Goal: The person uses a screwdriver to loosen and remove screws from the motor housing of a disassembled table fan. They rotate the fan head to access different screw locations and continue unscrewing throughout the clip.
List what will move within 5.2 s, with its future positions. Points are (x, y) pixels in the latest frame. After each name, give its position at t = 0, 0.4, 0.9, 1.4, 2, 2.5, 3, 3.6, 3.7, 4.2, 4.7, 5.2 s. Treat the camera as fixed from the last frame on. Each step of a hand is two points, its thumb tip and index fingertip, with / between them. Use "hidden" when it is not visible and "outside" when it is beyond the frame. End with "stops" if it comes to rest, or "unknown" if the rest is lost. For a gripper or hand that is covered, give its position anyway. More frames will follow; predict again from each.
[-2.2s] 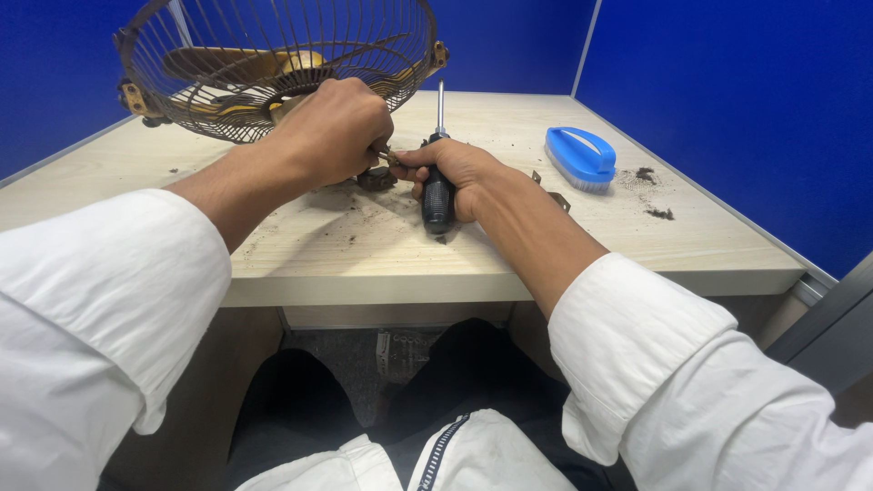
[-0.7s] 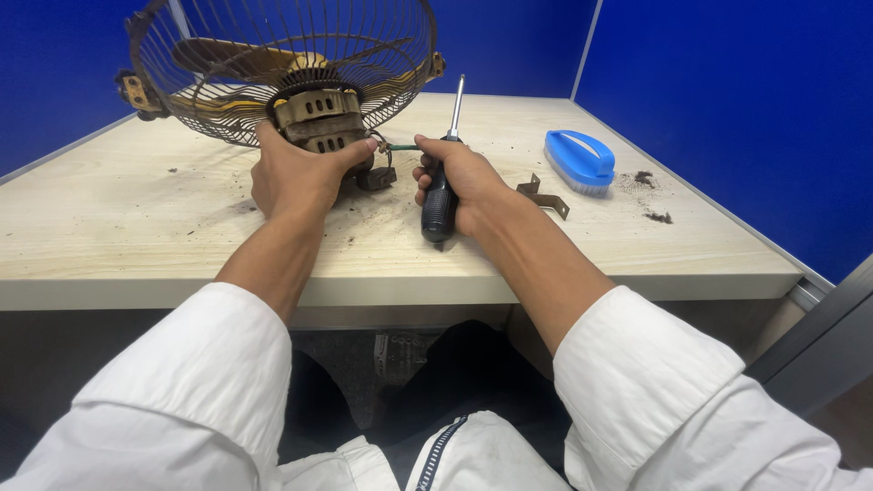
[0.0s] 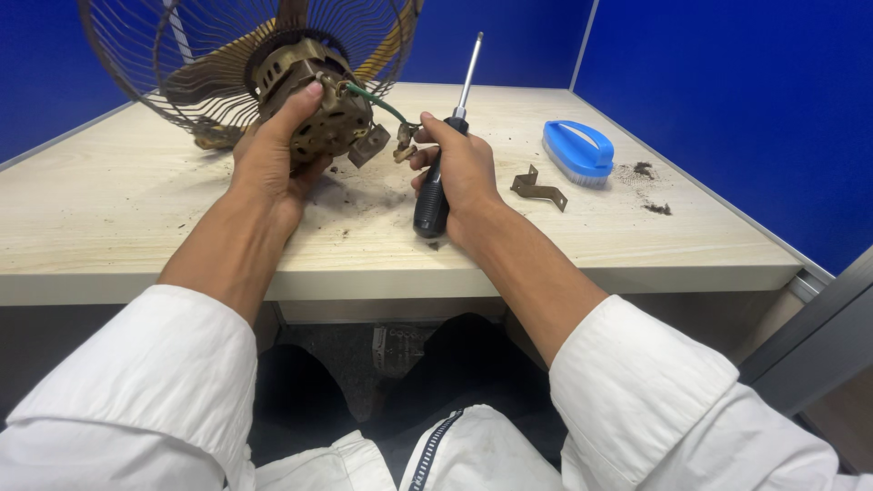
rusty table fan head with wire cage: (297, 68) (317, 40) (344, 43) (329, 64) (329, 84) (336, 86) (337, 89) (339, 94) (336, 97) (329, 92) (301, 63) (281, 44)
black-handled screwdriver: (452, 136) (431, 122) (436, 114) (419, 109) (417, 109) (424, 109) (423, 119) (446, 138) (444, 137) (431, 134) (386, 156) (389, 160)
left hand: (319, 95)/(294, 113) (270, 62)/(346, 77) (309, 86)/(364, 97) (293, 77)/(347, 88) (313, 99)/(344, 104) (350, 139)/(310, 98) (367, 170)/(334, 78) (375, 179)/(335, 98) (371, 183)/(369, 95) (367, 166)/(350, 91) (346, 119)/(311, 39) (321, 94)/(287, 17)
right hand: (426, 115)/(417, 139) (401, 96)/(388, 122) (389, 105)/(400, 85) (365, 128)/(382, 90) (378, 158)/(382, 119) (389, 147)/(386, 119) (381, 155)/(390, 135) (407, 173)/(421, 174) (405, 176)/(419, 173) (394, 174)/(407, 146) (380, 183)/(383, 159) (395, 182)/(389, 206)

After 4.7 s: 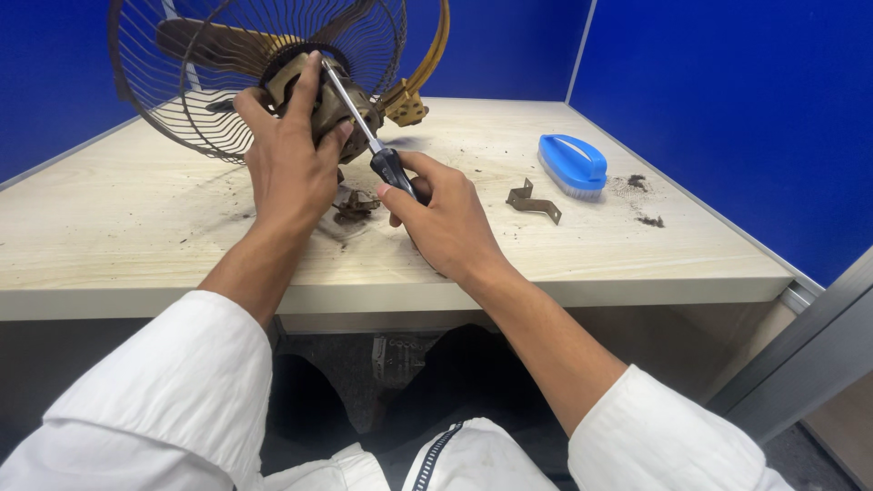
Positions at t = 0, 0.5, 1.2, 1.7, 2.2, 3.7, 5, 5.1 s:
rusty table fan head with wire cage: (306, 74) (287, 55) (290, 64) (285, 67) (281, 69) (284, 77) (275, 73) (271, 72)
left hand: (348, 127)/(315, 51) (325, 103)/(292, 30) (327, 117)/(297, 47) (324, 123)/(290, 52) (320, 121)/(286, 56) (330, 135)/(295, 66) (323, 129)/(285, 60) (319, 129)/(280, 60)
right hand: (380, 189)/(384, 166) (395, 189)/(389, 211) (397, 176)/(383, 199) (396, 158)/(381, 201) (375, 177)/(399, 204) (396, 145)/(417, 199) (380, 176)/(403, 177) (361, 173)/(396, 163)

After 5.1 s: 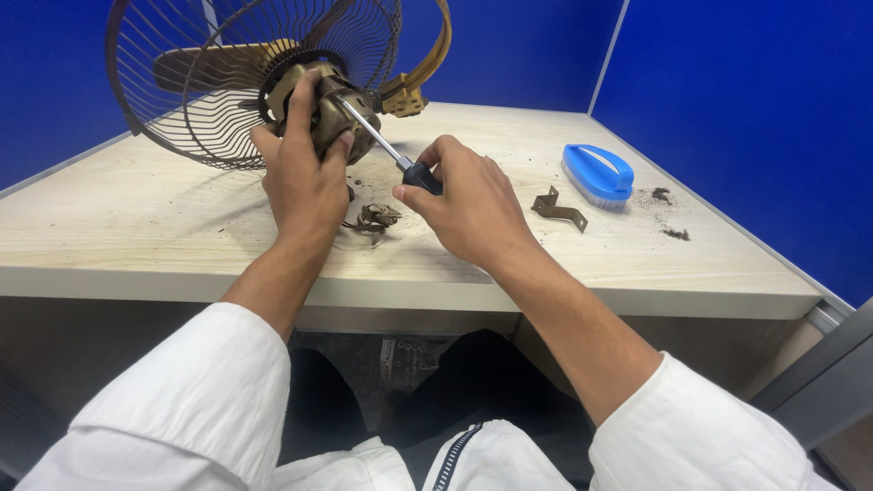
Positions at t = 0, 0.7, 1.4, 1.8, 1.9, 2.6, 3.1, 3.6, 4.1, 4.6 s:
rusty table fan head with wire cage: (303, 82) (307, 84) (307, 85) (305, 80) (305, 78) (305, 80) (306, 83) (321, 96) stops
black-handled screwdriver: (417, 176) (420, 177) (419, 179) (426, 176) (422, 176) (419, 178) (419, 180) (437, 190) (438, 192) (437, 181)
left hand: (347, 138)/(312, 70) (349, 141)/(315, 72) (349, 141)/(315, 74) (350, 141)/(316, 71) (349, 141)/(314, 72) (349, 141)/(316, 73) (348, 143)/(317, 75) (364, 161)/(335, 80) (364, 179)/(347, 96) (367, 156)/(345, 86)
right hand: (388, 183)/(421, 174) (402, 184)/(433, 213) (410, 190)/(416, 188) (405, 192)/(427, 196) (413, 177)/(420, 186) (398, 187)/(426, 173) (397, 181)/(415, 184) (409, 199)/(435, 180) (413, 204)/(438, 193) (409, 190)/(435, 180)

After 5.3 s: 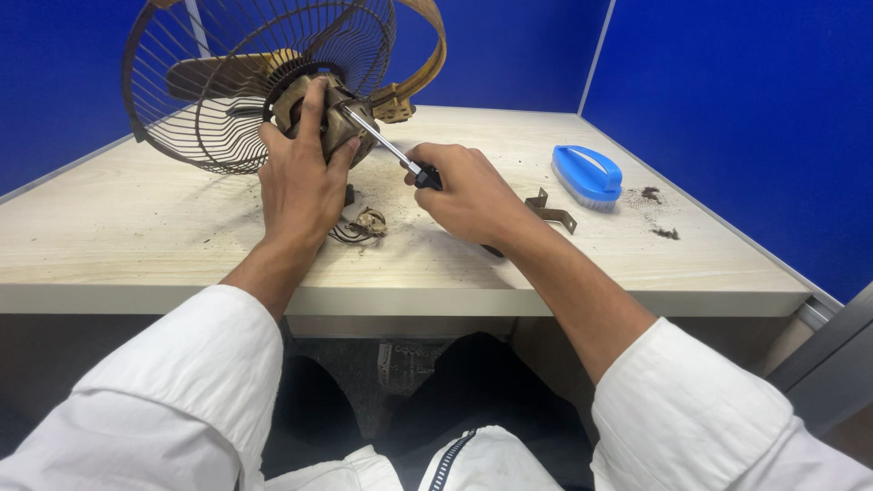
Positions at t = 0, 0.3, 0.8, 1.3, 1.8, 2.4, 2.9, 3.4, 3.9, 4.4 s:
rusty table fan head with wire cage: (306, 91) (305, 92) (300, 90) (298, 87) (299, 91) (310, 95) (308, 95) (310, 96) (293, 84) (289, 84)
left hand: (356, 142)/(321, 77) (355, 143)/(322, 80) (350, 138)/(313, 74) (349, 137)/(310, 69) (349, 140)/(312, 74) (358, 148)/(326, 85) (357, 148)/(328, 85) (357, 151)/(327, 86) (345, 133)/(304, 67) (341, 135)/(299, 69)
right hand: (419, 188)/(405, 171) (420, 188)/(418, 158) (425, 191)/(434, 187) (437, 189)/(438, 182) (424, 192)/(429, 160) (432, 185)/(448, 174) (425, 181)/(448, 186) (422, 187)/(450, 195) (399, 184)/(428, 175) (412, 183)/(431, 207)

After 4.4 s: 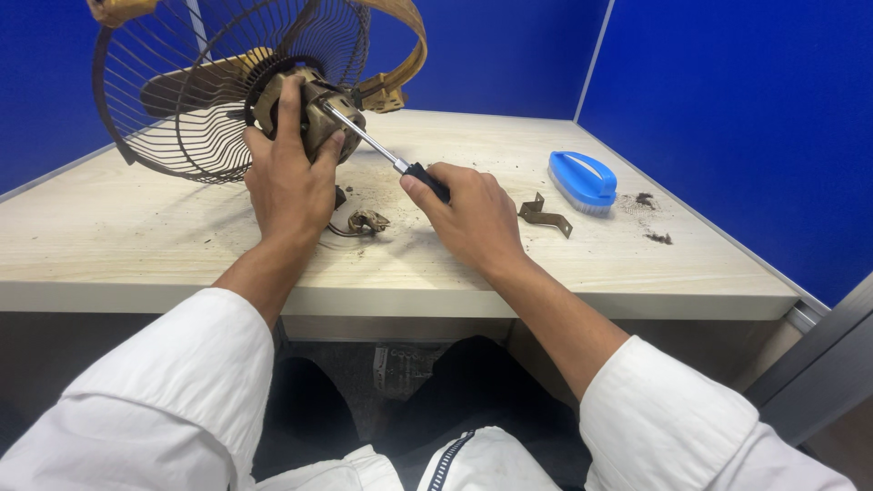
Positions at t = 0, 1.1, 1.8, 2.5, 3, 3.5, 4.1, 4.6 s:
right hand: (409, 187)/(428, 211) (415, 192)/(431, 187) (403, 174)/(415, 210) (388, 186)/(415, 189) (383, 192)/(418, 182) (378, 188)/(413, 176) (391, 164)/(403, 181) (392, 174)/(402, 163)

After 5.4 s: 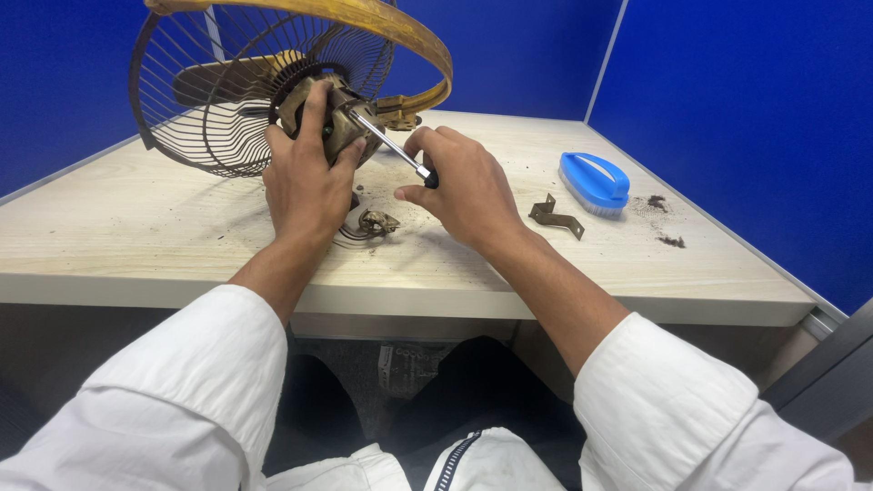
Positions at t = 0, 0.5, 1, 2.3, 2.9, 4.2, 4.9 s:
right hand: (394, 197)/(413, 160) (443, 215)/(449, 195) (431, 203)/(450, 220) (428, 196)/(447, 220) (427, 193)/(445, 220) (426, 185)/(442, 218) (413, 181)/(437, 199)

